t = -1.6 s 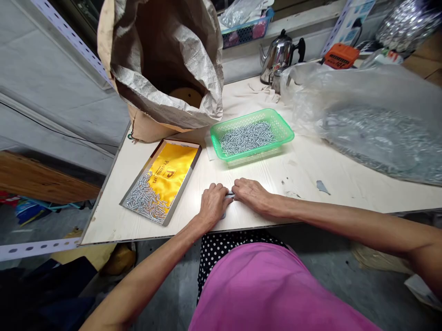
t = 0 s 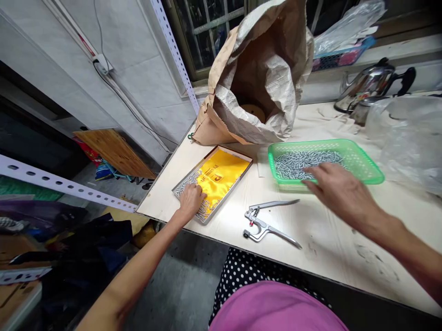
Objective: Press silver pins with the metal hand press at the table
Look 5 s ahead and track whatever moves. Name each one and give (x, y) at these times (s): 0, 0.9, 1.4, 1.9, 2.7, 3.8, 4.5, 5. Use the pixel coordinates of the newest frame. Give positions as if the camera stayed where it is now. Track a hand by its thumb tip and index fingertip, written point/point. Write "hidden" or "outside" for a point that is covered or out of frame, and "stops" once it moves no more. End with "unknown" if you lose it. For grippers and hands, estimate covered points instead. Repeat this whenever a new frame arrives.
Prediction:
metal hand press: (261, 223) (262, 220) (260, 216) (260, 216) (263, 221) (270, 227) (268, 227) (286, 225)
silver pin: hidden (210, 190) (208, 188) (209, 192) hidden (255, 236) (251, 239) hidden
left hand: (204, 193)/(202, 195) (216, 187)/(211, 186) (216, 192)/(209, 186) (212, 199)/(211, 195) (236, 216)/(238, 221) (261, 239)/(251, 242) (257, 237)/(249, 241) (278, 236)/(281, 212)
right hand: (304, 181)/(302, 175) (266, 218)/(261, 212) (209, 189)/(212, 193) (213, 190)/(211, 186) (283, 235)/(281, 232) (283, 239)/(281, 220) (279, 235)/(278, 214) (283, 238)/(281, 216)

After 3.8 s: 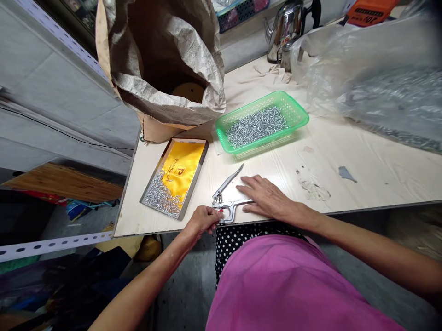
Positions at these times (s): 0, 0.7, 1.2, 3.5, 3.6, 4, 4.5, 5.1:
metal hand press: (228, 202) (227, 203) (237, 196) (137, 219) (137, 219) (203, 201) (210, 195) (222, 191)
left hand: (228, 214)/(220, 221) (225, 213)/(220, 220) (241, 205)/(238, 184) unknown
right hand: (245, 206)/(240, 191) (243, 203)/(238, 185) (246, 204)/(240, 187) (197, 168)/(188, 167) (221, 127)/(210, 128) (243, 195)/(234, 189) (244, 196)/(236, 190) (241, 193)/(238, 192)

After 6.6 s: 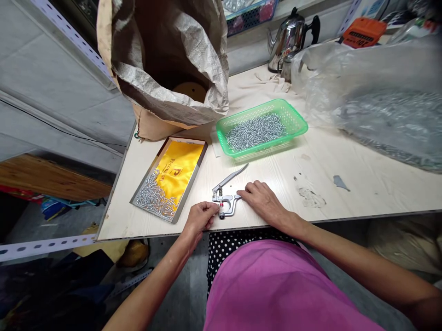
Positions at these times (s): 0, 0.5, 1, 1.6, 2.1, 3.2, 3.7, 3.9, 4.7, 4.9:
metal hand press: (227, 197) (228, 196) (231, 197) (227, 206) (227, 205) (238, 202) (221, 207) (222, 204) stops
silver pin: (219, 208) (221, 210) (226, 212) (223, 220) (223, 221) hidden hidden hidden hidden hidden
left hand: (223, 205)/(218, 210) (225, 207)/(220, 213) (226, 210)/(223, 217) (225, 218)/(222, 226) (227, 217)/(221, 227) (242, 203)/(239, 196) (267, 228)/(257, 204) (270, 228)/(258, 204) (259, 218)/(251, 199) (187, 198)/(190, 194)
right hand: (245, 196)/(240, 195) (245, 197)/(241, 195) (245, 196)/(243, 197) (245, 209)/(233, 185) (246, 205)/(238, 185) (250, 200)/(249, 204) (244, 181)/(245, 179) (236, 175)/(237, 174) (208, 149)/(208, 149) (244, 137)/(242, 131)

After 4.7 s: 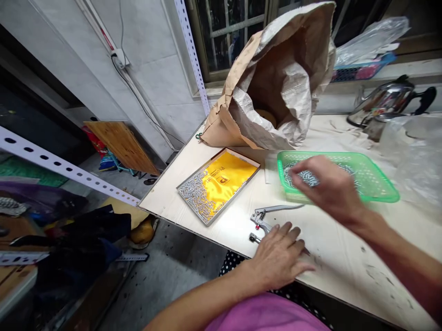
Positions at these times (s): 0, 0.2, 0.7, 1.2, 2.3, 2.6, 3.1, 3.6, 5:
metal hand press: (264, 223) (268, 226) (269, 223) (268, 219) (268, 222) (267, 230) (265, 232) (265, 232) (287, 224)
silver pin: hidden hidden hidden (254, 223) (258, 229) (258, 239) (255, 244) (255, 243) hidden
left hand: (314, 268)/(304, 241) (236, 206)/(237, 204) (215, 200)/(213, 206) (258, 222)/(254, 226) (264, 232)/(253, 234) (265, 245)/(253, 244) (262, 247)/(250, 248) (253, 233)/(246, 244) (285, 232)/(287, 216)
right hand: (292, 173)/(289, 173) (325, 175)/(320, 168) (282, 236)/(277, 231) (284, 232)/(280, 234) (285, 233)/(280, 233) (281, 241)/(279, 233) (280, 248)/(276, 210) (282, 244)/(283, 226) (292, 238)/(294, 219)

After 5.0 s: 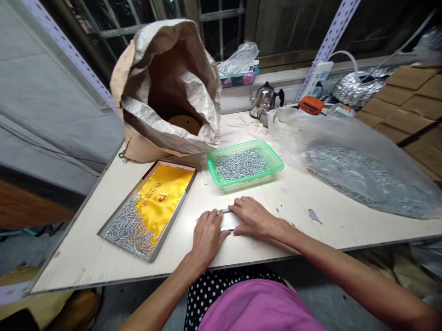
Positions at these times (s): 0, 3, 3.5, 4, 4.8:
metal hand press: (227, 221) (217, 221) (217, 221) (217, 221) (212, 226)
right hand: (233, 233)/(231, 213) (272, 235)/(266, 235) (269, 234)/(269, 236) (278, 241)/(271, 244) (225, 234)/(224, 231)

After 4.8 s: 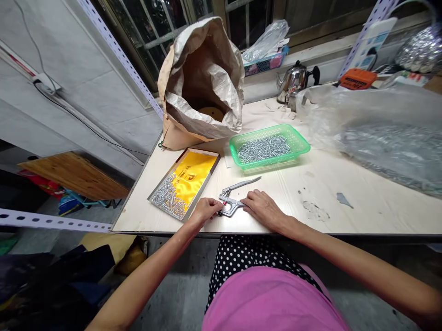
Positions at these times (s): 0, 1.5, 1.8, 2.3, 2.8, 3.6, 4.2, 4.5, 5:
metal hand press: (232, 200) (230, 209) (231, 210) (243, 201) (246, 203) (226, 208) stops
silver pin: (223, 206) (228, 222) (227, 221) hidden hidden hidden hidden hidden hidden
left hand: (225, 205)/(222, 210) (229, 221)/(227, 225) (227, 220)/(223, 229) (245, 213)/(242, 192) (249, 206)/(245, 205) (272, 232)/(265, 215) (174, 201)/(179, 202) (180, 202)/(180, 206) (181, 200)/(181, 205)
right hand: (244, 207)/(243, 205) (243, 212)/(234, 188) (244, 212)/(242, 196) (254, 213)/(246, 193) (256, 202)/(253, 206) (233, 195)/(232, 195) (219, 167)/(215, 169) (252, 162)/(250, 160) (243, 212)/(238, 213)

